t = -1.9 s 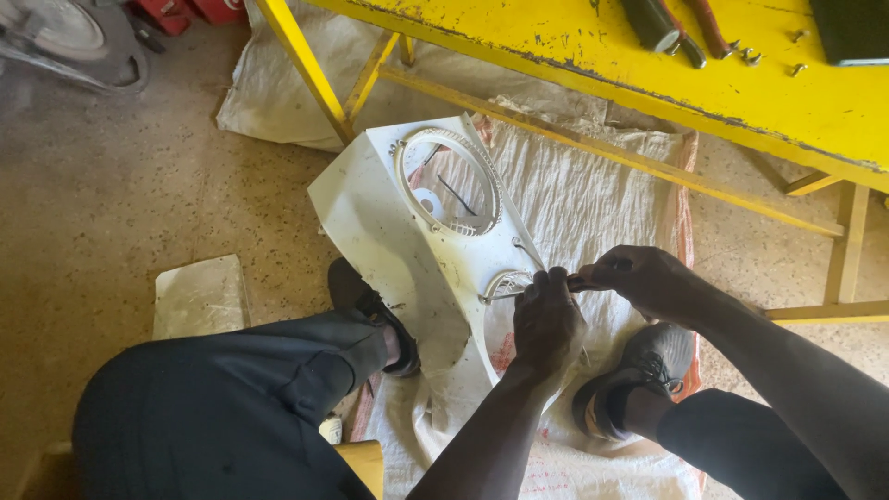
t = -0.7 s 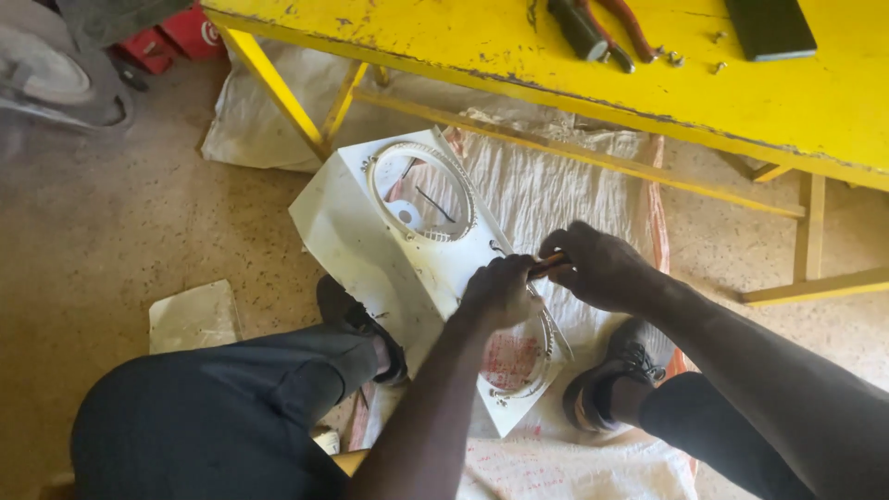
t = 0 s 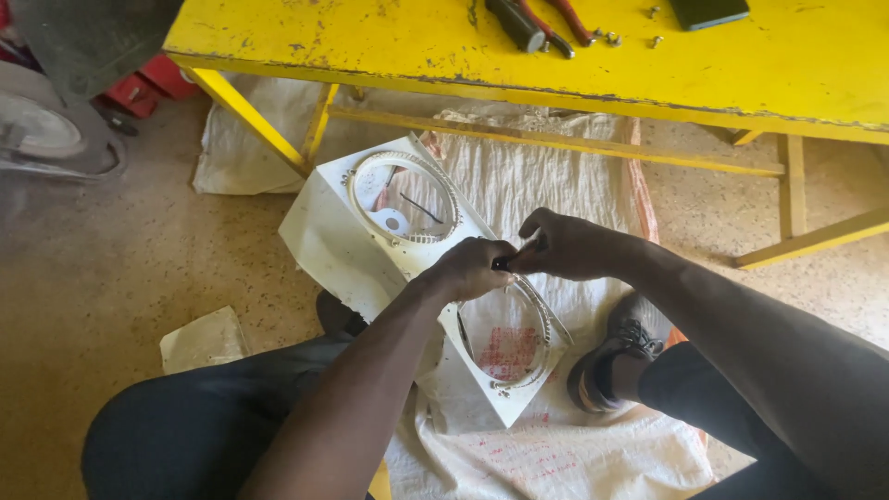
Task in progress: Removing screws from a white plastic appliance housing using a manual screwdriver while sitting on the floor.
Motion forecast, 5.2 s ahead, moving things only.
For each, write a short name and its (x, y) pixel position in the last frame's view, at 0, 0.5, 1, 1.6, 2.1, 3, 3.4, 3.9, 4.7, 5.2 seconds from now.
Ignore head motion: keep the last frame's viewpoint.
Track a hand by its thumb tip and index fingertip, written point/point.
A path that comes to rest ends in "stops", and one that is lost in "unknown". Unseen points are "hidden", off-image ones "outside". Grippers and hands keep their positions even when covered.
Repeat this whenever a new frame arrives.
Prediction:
black and orange screwdriver: (506, 262) (516, 269) (522, 272) (517, 267) (521, 275) (604, 289) (624, 306) (661, 273) (707, 263) (694, 274)
left hand: (508, 280)/(511, 272) (518, 286)/(518, 268) (532, 286)/(538, 275) (530, 296)/(523, 266) (451, 285)/(452, 297) (449, 301)/(443, 299) (550, 114)/(539, 124) (547, 73)/(544, 48) (461, 294)/(457, 289) (455, 293)/(460, 285)
right hand: (519, 273)/(525, 239) (525, 234)/(535, 255) (534, 251)/(558, 245) (538, 270)/(536, 256) (547, 276)/(544, 258) (643, 285)/(648, 287) (676, 309)/(665, 287) (702, 270)/(710, 269) (746, 256)/(735, 253) (731, 269)/(722, 265)

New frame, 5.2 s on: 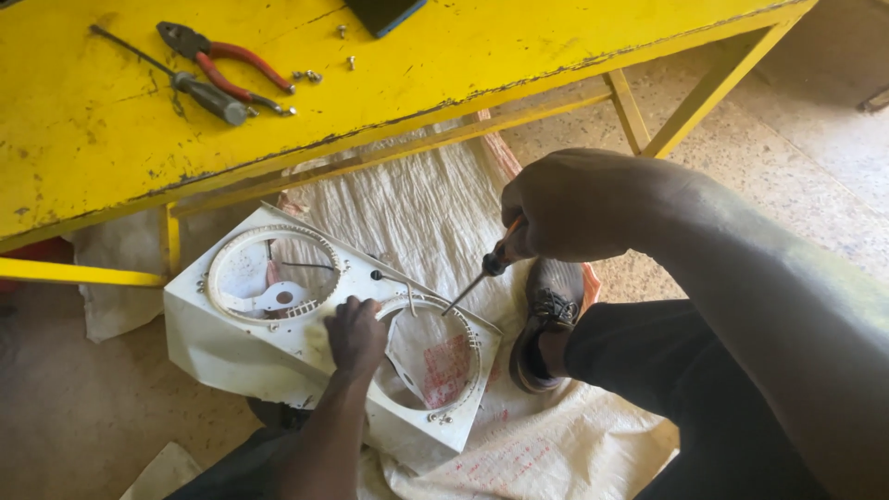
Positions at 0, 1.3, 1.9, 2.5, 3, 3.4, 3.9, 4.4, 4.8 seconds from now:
black and orange screwdriver: (492, 265) (511, 317) (507, 322) (506, 320) (502, 302) (501, 310) hidden hidden hidden
left hand: (373, 323)/(376, 313) (441, 393)/(439, 398) (441, 396)/(436, 403) (442, 397)/(436, 405) (440, 393)/(439, 403) (470, 346)/(470, 303) (515, 310)/(496, 291) (521, 308)/(499, 284) (520, 312)/(503, 288)
right hand: (512, 252)/(522, 240) (517, 314)/(513, 305) (511, 315)/(511, 312) (510, 315)/(513, 313) (496, 282)/(516, 293) (496, 293)/(498, 274) (495, 296)/(512, 302) (491, 276)/(512, 294) (494, 273)/(516, 284)

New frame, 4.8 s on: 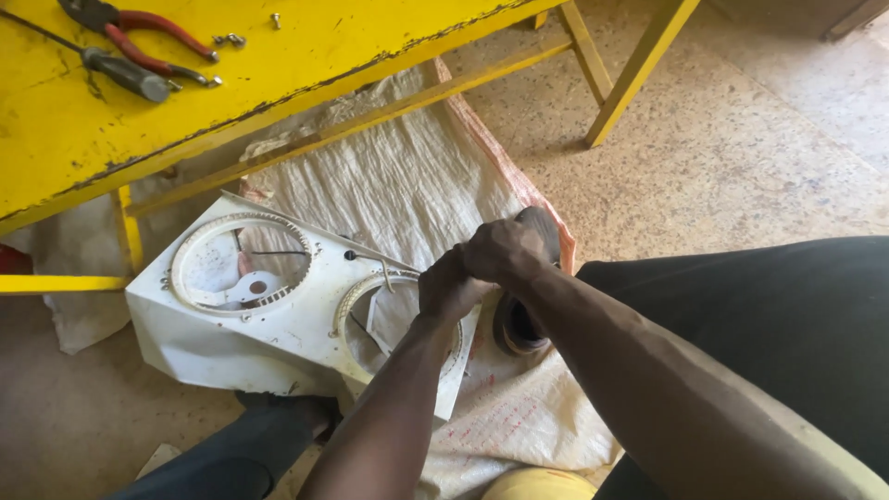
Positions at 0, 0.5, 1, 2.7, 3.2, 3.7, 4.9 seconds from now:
black and orange screwdriver: hidden (480, 275) (477, 270) (469, 212) (469, 212) (468, 212) (395, 214)
left hand: (493, 281)/(476, 259) (469, 302)/(472, 292) (467, 301)/(462, 306) (459, 289)/(459, 297) (457, 284)/(454, 285) (465, 301)/(458, 293) (472, 297)/(468, 300)
right hand: (464, 244)/(488, 254) (481, 260)/(492, 256) (478, 264)/(479, 251) (490, 194)/(476, 202) (485, 192)/(474, 195) (483, 194)/(475, 198) (398, 192)/(396, 187)

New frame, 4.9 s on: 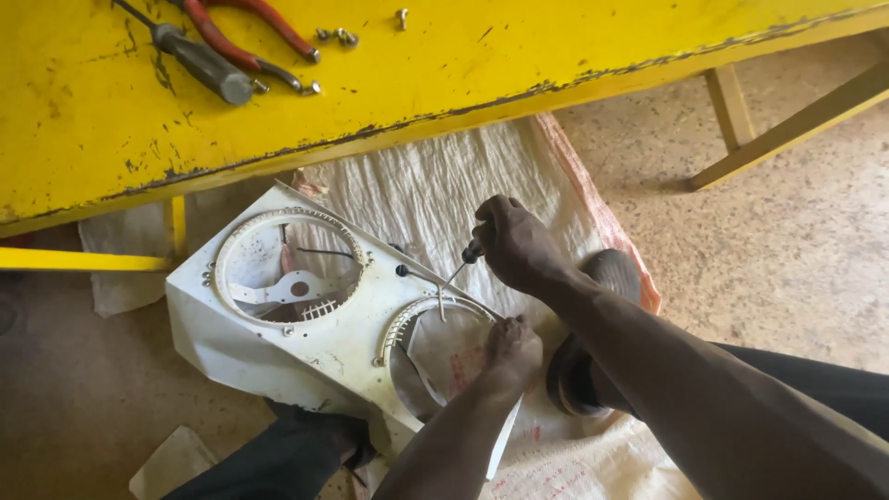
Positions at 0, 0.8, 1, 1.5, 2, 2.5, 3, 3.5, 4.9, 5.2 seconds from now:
black and orange screwdriver: (471, 254) (467, 258) (467, 261) (448, 256) (457, 251) (460, 250) (458, 255) (468, 254) (466, 254) (448, 263)
left hand: (522, 338)/(516, 338) (513, 345)/(505, 335) (511, 348)/(503, 341) (516, 345)/(505, 345) (521, 342)/(514, 336) (519, 337)/(512, 333) (519, 346)/(509, 342) (518, 351)/(512, 352) (422, 268)/(424, 250) (455, 282)/(454, 265)
right hand: (480, 231)/(477, 222) (476, 235)/(475, 226) (473, 239)/(478, 230) (450, 243)/(444, 232) (454, 236)/(450, 213) (461, 220)/(464, 206) (454, 230)/(452, 216) (456, 229)/(466, 212) (462, 224)/(470, 209) (437, 249)/(442, 216)

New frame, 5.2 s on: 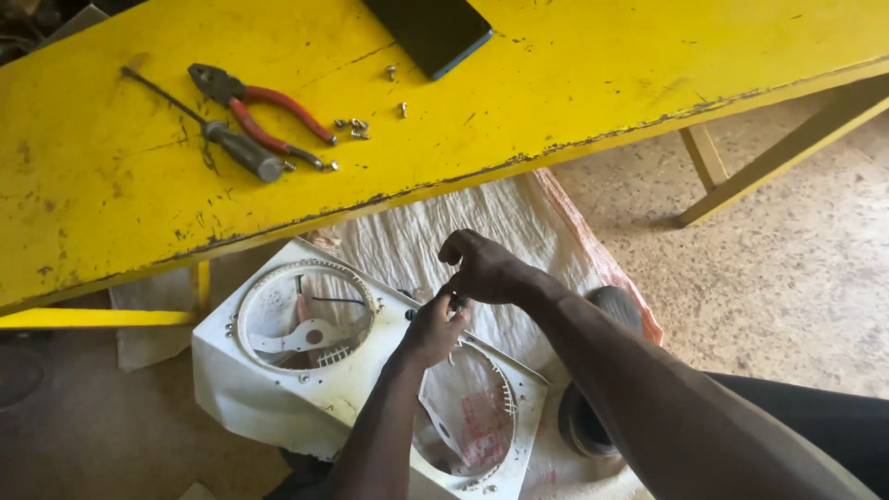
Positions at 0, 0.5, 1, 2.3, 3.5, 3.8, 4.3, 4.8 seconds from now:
black and orange screwdriver: (457, 300) (454, 290) (460, 292) (511, 326) (494, 360) (501, 330) (503, 304) (506, 309)
left hand: (465, 316)/(463, 300) (471, 301)/(465, 288) (479, 304)/(464, 287) (441, 331)/(447, 339) (437, 325)/(443, 332) (448, 338)/(448, 338) (443, 356)/(444, 341) (428, 352)/(435, 349)
right hand: (446, 288)/(448, 257) (449, 277)/(450, 257) (448, 290)/(469, 268) (519, 341)/(534, 345) (492, 384)/(505, 373) (506, 359)/(509, 341) (511, 310)/(511, 293) (509, 301)/(511, 290)

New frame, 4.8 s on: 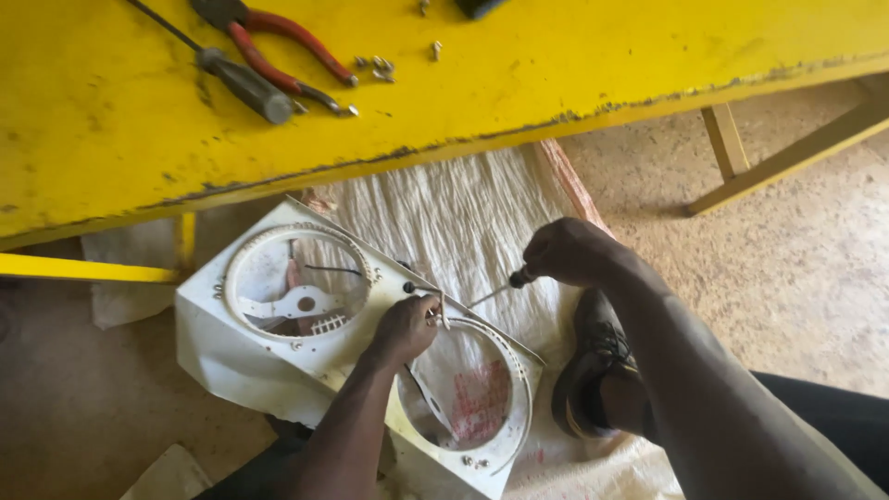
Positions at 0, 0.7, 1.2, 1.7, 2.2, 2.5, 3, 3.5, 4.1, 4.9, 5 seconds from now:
black and orange screwdriver: (518, 279) (492, 312) (463, 350) (419, 450) (507, 402) (536, 360) (451, 419) (463, 358) (462, 365) (521, 438) (527, 431)
white slotted plastic ring: (464, 386) (452, 334) (441, 416) (429, 475) (486, 454) (542, 407) (486, 447) (86, 151) (77, 191) stops
small silver screw: hidden hidden hidden hidden hidden (385, 111) (412, 91) stops
left hand: (429, 320)/(435, 317) (418, 330)/(419, 324) (391, 352)/(399, 337) (384, 351)/(393, 349) (313, 283)/(318, 276) (357, 141)/(357, 116) (342, 433)/(348, 371) outside outside (544, 448)/(512, 415) (545, 440)/(527, 421)
right hand: (523, 271)/(524, 260) (503, 311)/(538, 305) (467, 414)/(473, 354) outside/(419, 457) (489, 476)/(540, 403) (519, 428)/(565, 351) (514, 443)/(548, 398) (496, 324)/(522, 345) (487, 359)/(515, 356) (531, 427)/(535, 402) (534, 423)/(538, 398)

